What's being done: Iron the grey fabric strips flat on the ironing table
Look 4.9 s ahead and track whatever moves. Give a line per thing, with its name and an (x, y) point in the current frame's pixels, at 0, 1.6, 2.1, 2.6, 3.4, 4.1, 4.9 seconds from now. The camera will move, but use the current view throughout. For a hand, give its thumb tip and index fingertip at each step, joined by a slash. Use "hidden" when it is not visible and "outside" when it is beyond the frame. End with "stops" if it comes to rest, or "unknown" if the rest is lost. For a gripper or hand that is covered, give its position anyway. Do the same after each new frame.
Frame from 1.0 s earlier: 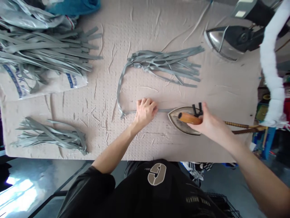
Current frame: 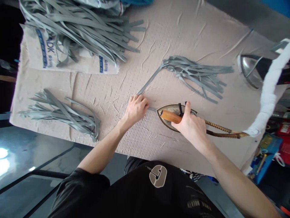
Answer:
iron with wooden handle: (174, 117) (222, 138) stops
grey fabric strip: (139, 94) (224, 104) (196, 71) hidden hidden hidden hidden
grey fabric strip: hidden hidden hidden hidden (97, 138) (87, 171) (106, 169)
left hand: (148, 106)/(147, 106) (259, 101)/(264, 102) (131, 76)/(132, 66) (97, 131)/(89, 126) (97, 141)/(96, 140) (81, 167)/(86, 164) (98, 171)/(98, 172)
right hand: (172, 121)/(189, 101) (237, 215)/(227, 198) unknown

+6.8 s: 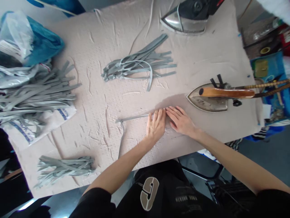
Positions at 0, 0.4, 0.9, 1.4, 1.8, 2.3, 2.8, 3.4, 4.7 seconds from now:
iron with wooden handle: (209, 97) (209, 97) (209, 97) (207, 97) (189, 105) (180, 107) (167, 112) (148, 116) (134, 121)
grey fabric strip: (121, 121) (122, 121) (122, 121) (122, 121) (122, 120) (121, 121) (121, 122) (126, 132) (122, 135)
left hand: (163, 120)/(164, 110) (165, 120)/(166, 109) (165, 120)/(170, 109) (165, 120)/(170, 110) (165, 121)/(169, 111) (156, 124)/(159, 114) (140, 127)/(145, 121) (126, 128)/(128, 129) (116, 131)/(119, 133)
right hand: (170, 121)/(165, 111) (173, 121)/(168, 111) (179, 119)/(171, 112) (208, 99)/(221, 79) (190, 107)/(200, 85) (183, 109)/(186, 86) (167, 115)/(168, 91) (145, 122)/(146, 98) (134, 125)/(132, 106)

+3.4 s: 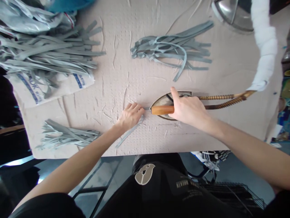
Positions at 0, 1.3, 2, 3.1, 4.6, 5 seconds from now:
iron with wooden handle: (168, 107) (151, 108) hidden (228, 101) (231, 100) (187, 107)
grey fabric strip: (140, 116) (136, 118) (133, 111) (139, 112) stops
left hand: (141, 112)/(142, 114) (131, 113)/(133, 115) (129, 112)/(130, 113) (138, 111)/(136, 110) stops
right hand: (167, 111)/(173, 87) (154, 111)/(157, 92) unknown

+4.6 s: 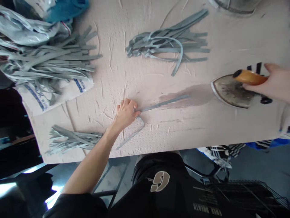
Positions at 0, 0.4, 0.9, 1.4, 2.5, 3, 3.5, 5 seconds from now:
iron with wooden handle: (236, 88) (187, 100) (152, 110) (145, 110) (236, 86) stops
grey fabric strip: (140, 111) (140, 112) (139, 116) (134, 116) (136, 114) (132, 89) (127, 114) (128, 115)
left hand: (138, 112)/(136, 109) (138, 112)/(137, 109) (136, 114)/(134, 113) (130, 117)/(132, 118) (135, 116)/(134, 115) (130, 88)/(125, 85) (125, 115)/(122, 112) (174, 106)/(170, 94)
right hand: (236, 87)/(249, 70) (191, 100)/(201, 78) (159, 110)/(158, 84) (151, 111)/(151, 91) (179, 119)/(174, 116) (166, 109)/(170, 115) (187, 103)/(187, 107) (203, 101)/(203, 90)

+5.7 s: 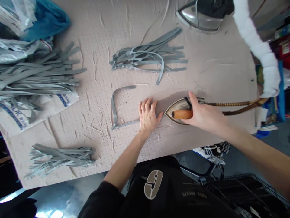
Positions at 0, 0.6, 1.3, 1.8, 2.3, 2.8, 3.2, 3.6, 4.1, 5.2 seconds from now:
iron with wooden handle: (182, 112) (174, 113) (166, 114) (155, 116) (141, 119) (131, 121) (134, 121) (128, 122) (136, 121) (203, 102)
grey fabric strip: (115, 126) (113, 125) (113, 126) (112, 125) (106, 109) (108, 119) (108, 121) (107, 122) (109, 124) (114, 126)
left hand: (162, 112)/(157, 101) (152, 114)/(150, 103) (146, 116)/(144, 106) (137, 118)/(134, 107) (124, 122)/(120, 112) (117, 125)/(118, 124) (115, 125)/(118, 127) (115, 129)/(117, 126) (112, 127)/(116, 129) (113, 128)/(112, 129)
right hand: (184, 116)/(195, 92) (176, 117)/(185, 93) (167, 118)/(175, 94) (155, 121)/(162, 96) (142, 124)/(146, 99) (133, 125)/(134, 100) (138, 124)/(139, 98) (133, 124)/(130, 98) (139, 123)/(140, 98) (208, 100)/(216, 83)

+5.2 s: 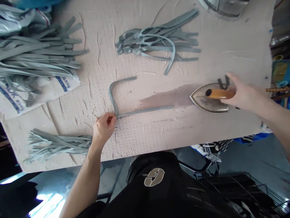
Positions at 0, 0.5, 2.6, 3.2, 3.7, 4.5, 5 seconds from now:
iron with wooden handle: (211, 97) (231, 86) hidden (233, 80) stops
grey fabric strip: (117, 115) (151, 87) (144, 10) stops
grey fabric strip: hidden hidden (85, 150) (57, 168) (105, 140) (107, 150) (130, 101)
left hand: (115, 118)/(114, 119) (149, 84)/(147, 86) (91, 149)/(92, 150) (41, 193)/(76, 177) (101, 143)/(105, 136) (87, 155)/(92, 160) (127, 104)/(128, 105)
right hand: (217, 96)/(228, 78) (231, 85)/(237, 75) unknown

